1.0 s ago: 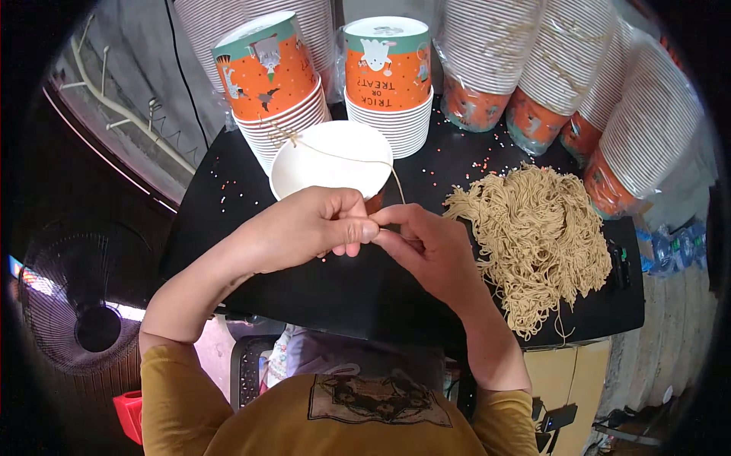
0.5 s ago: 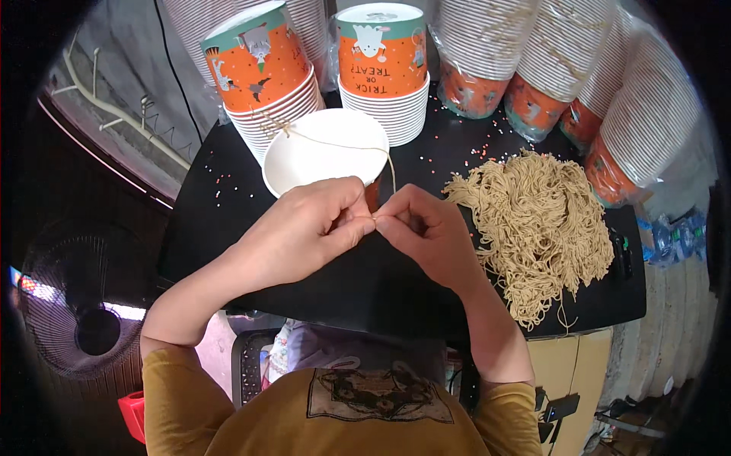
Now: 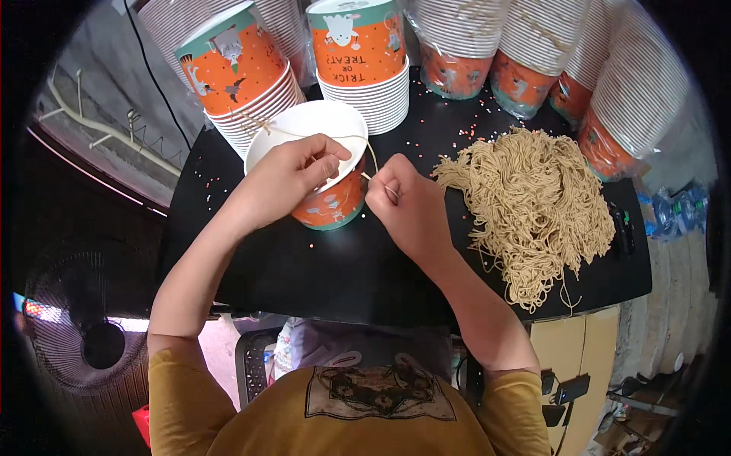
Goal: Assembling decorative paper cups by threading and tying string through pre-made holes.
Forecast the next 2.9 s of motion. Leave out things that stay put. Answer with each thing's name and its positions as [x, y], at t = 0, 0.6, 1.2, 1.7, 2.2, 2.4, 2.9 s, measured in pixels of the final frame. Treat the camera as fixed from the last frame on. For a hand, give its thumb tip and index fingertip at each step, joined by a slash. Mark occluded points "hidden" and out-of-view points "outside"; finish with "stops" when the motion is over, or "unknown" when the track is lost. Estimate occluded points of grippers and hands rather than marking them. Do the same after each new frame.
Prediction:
tan twine handle string: [361, 138] [362, 137] [364, 138] [370, 144] [375, 142] [380, 145] [384, 129]
left hand: [337, 165]/[340, 164] [344, 166]/[351, 162] [348, 164]/[351, 169] [343, 141]/[336, 148] [360, 130]/[360, 134] [371, 132]/[372, 135] [366, 151]/[377, 147]
right hand: [374, 187]/[388, 186] [366, 183]/[379, 179] [362, 178]/[375, 174] [384, 179]/[385, 172] [406, 151]/[402, 141] [405, 146]/[403, 136] [404, 136]/[401, 126]

